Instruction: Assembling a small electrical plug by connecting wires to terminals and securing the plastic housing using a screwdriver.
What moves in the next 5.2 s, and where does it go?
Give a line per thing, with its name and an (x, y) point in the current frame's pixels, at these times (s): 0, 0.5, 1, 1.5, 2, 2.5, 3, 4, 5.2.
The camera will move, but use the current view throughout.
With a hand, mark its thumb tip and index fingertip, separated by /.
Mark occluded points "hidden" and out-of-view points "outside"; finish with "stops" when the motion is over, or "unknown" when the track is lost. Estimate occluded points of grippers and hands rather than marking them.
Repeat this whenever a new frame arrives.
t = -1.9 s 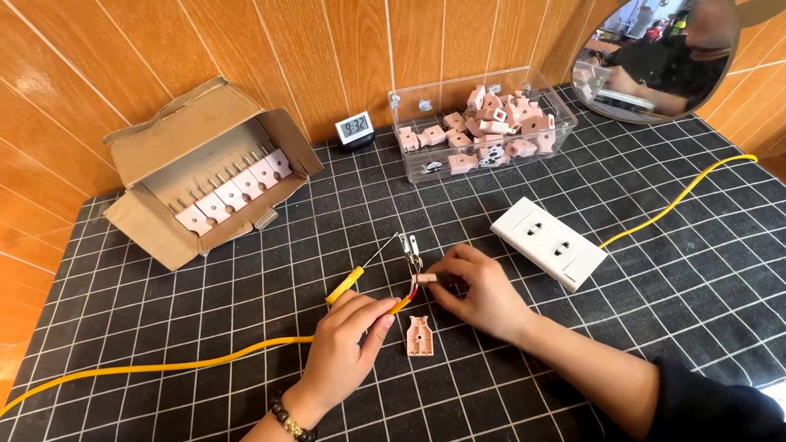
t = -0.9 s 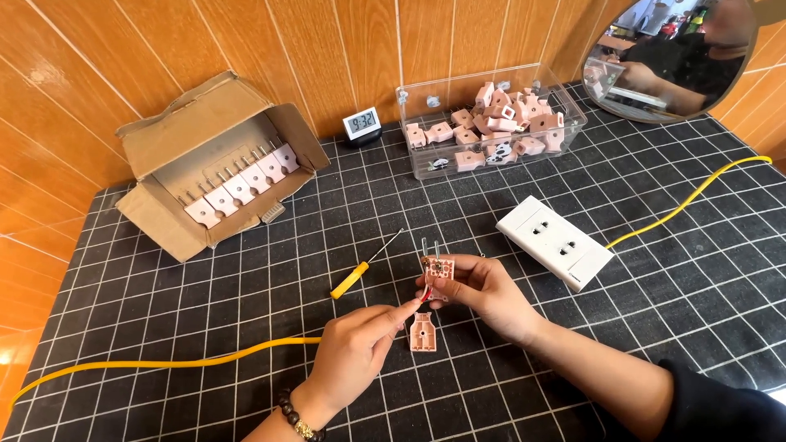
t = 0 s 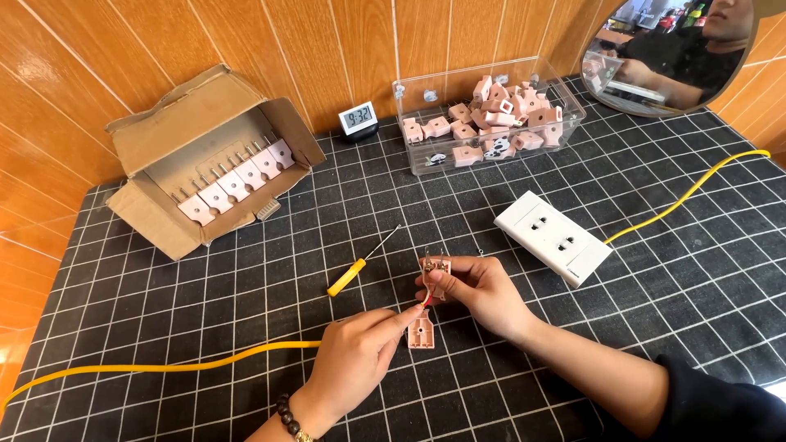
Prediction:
yellow cable with metal prongs: (221, 362) (223, 357) (222, 376) (225, 380) (221, 366) (223, 372) (221, 388) stops
pink plug housing base: (436, 274) (427, 286) (417, 318) (420, 321) (437, 281) (434, 288) (425, 306) (419, 309) (418, 305)
pink plug housing cover: (421, 330) (421, 330) (421, 330) (421, 330) (421, 330) (421, 330) (405, 316) (378, 292) (385, 318)
left hand: (397, 327)/(422, 307) (407, 332)/(419, 316) (407, 316)/(414, 306) (411, 318)/(411, 289) (406, 334)/(425, 314) (405, 314)/(404, 321) (417, 342)/(417, 318) (380, 303)/(385, 278) (391, 335)/(392, 290)
right hand: (432, 275)/(417, 267) (425, 290)/(409, 281) (409, 324)/(399, 335) (409, 330)/(401, 335) (435, 273)/(418, 276) (429, 285)/(413, 285) (421, 309)/(405, 318) (412, 307)/(405, 320) (412, 301)/(402, 318)

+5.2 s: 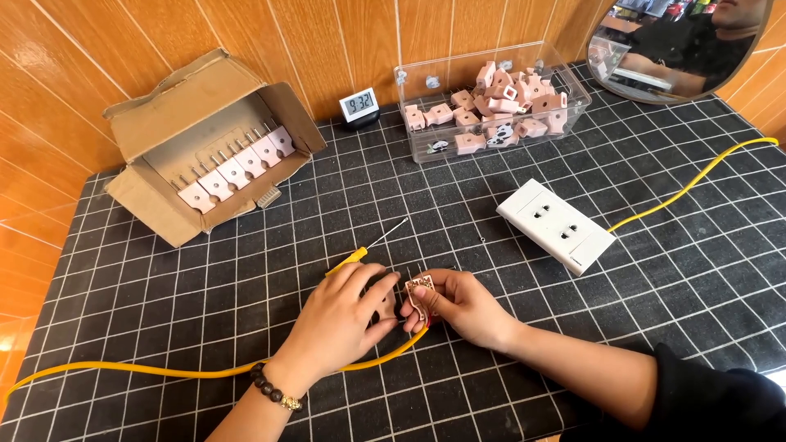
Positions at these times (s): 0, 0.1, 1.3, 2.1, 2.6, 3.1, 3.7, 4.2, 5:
yellow cable with metal prongs: (219, 374) (218, 374) (220, 367) (219, 357) (219, 359) (214, 361) stops
pink plug housing base: (420, 292) (420, 292) (428, 295) (409, 297) (406, 298) (409, 300) (403, 293) stops
pink plug housing cover: (387, 304) (384, 299) (420, 292) (405, 294) (403, 295) (406, 299) (401, 292) stops
left hand: (393, 322)/(394, 278) (390, 314)/(390, 273) (428, 326)/(422, 299) (400, 301)/(399, 286) (398, 289)/(402, 290) (403, 293)/(406, 291) (400, 289)/(404, 287) (404, 293)/(405, 288) (394, 288)/(400, 287)
right hand: (414, 288)/(404, 305) (415, 289)/(404, 300) (415, 311)/(399, 293) (420, 313)/(415, 291) (447, 275)/(446, 266) (453, 283)/(439, 274) (415, 303)/(409, 293) (410, 304)/(412, 292) (480, 249)/(479, 233)

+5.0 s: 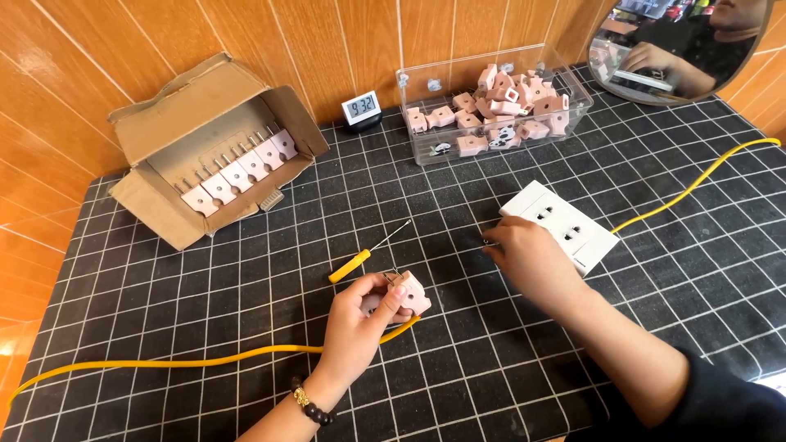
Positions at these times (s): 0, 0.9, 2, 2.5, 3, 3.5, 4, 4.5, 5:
yellow cable with metal prongs: (221, 361) (220, 372) (231, 359) (236, 338) stops
pink plug housing base: (413, 296) (425, 310) (445, 270) (454, 245) (453, 244) (448, 247) stops
pink plug housing cover: (410, 295) (422, 310) (442, 268) (451, 244) (449, 243) (443, 248) stops
yellow-handled screwdriver: (364, 254) (364, 254) (366, 255) (360, 264) (386, 294) (387, 296) (392, 283) (386, 282) (383, 283)
left hand: (402, 290)/(407, 289) (414, 303)/(417, 300) (361, 283)/(360, 253) (366, 278)/(364, 252) (389, 302)/(387, 281) (390, 299)/(386, 290) (390, 299)/(392, 285) (384, 297)/(376, 263) (378, 294)/(370, 264)
right hand: (486, 251)/(485, 235) (425, 299)/(414, 302) (440, 281)/(442, 273) (448, 256)/(455, 253) (449, 261)/(453, 252) (443, 267)/(453, 256) stops

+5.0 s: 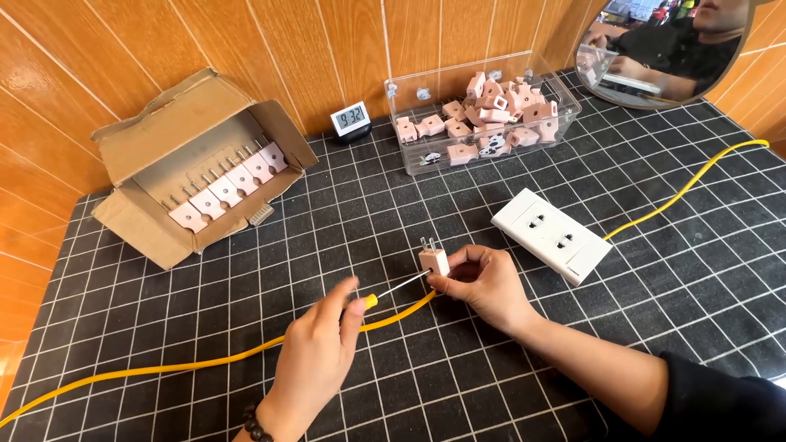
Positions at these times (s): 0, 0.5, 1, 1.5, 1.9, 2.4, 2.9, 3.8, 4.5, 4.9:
yellow cable with metal prongs: (221, 361) (220, 360) (221, 361) (223, 360) (222, 361) (217, 358) (218, 356) (219, 367) (214, 359) (198, 342)
pink plug housing base: (437, 263) (437, 263) (436, 263) (438, 262) (439, 263) (442, 262) (440, 270) (432, 284) (447, 307) (411, 335)
pink plug housing cover: (431, 264) (431, 265) (430, 264) (432, 263) (432, 265) (436, 264) (435, 273) (427, 284) (438, 307) (411, 333)
yellow-handled screwdriver: (370, 301) (369, 303) (370, 302) (377, 302) (377, 304) (383, 312) (385, 321) (338, 288) (334, 293) (334, 293)
left hand: (364, 312)/(356, 281) (360, 307)/(357, 292) (364, 309)/(359, 289) (374, 319)/(372, 300) (377, 317)/(376, 295) (382, 313)/(394, 308) (387, 324)/(407, 322) (342, 294)/(342, 273) (424, 357)/(423, 318) (410, 343)/(411, 313)
right hand: (430, 280)/(440, 274) (430, 283)/(441, 274) (430, 281)/(441, 274) (430, 282)/(441, 276) (430, 282)/(441, 275) (435, 281)/(450, 272) (437, 287)/(450, 276) (432, 279)/(428, 269) (447, 312)/(428, 287) (424, 325)/(426, 295)

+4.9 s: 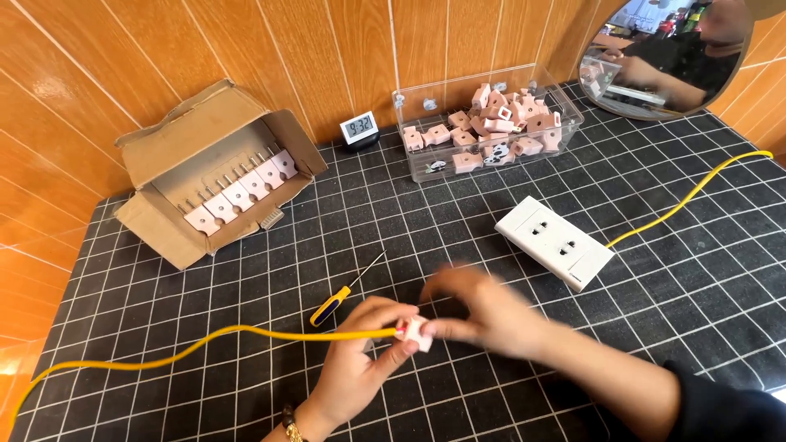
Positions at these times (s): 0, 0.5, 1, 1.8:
yellow cable with metal prongs: (215, 334) (212, 333) (208, 353) (212, 360)
pink plug housing base: (416, 334) (401, 317) (388, 307) (397, 311)
pink plug housing cover: (416, 331) (401, 314) (389, 305) (397, 308)
white power strip: (554, 242) (552, 241) (439, 295) (427, 316)
left hand: (416, 341)/(417, 312) (400, 320)/(401, 297) (390, 319)/(387, 292) (407, 322)/(401, 294)
right hand: (430, 324)/(432, 295) (518, 271)/(566, 226) (454, 332)/(430, 262) (422, 365)/(407, 293)

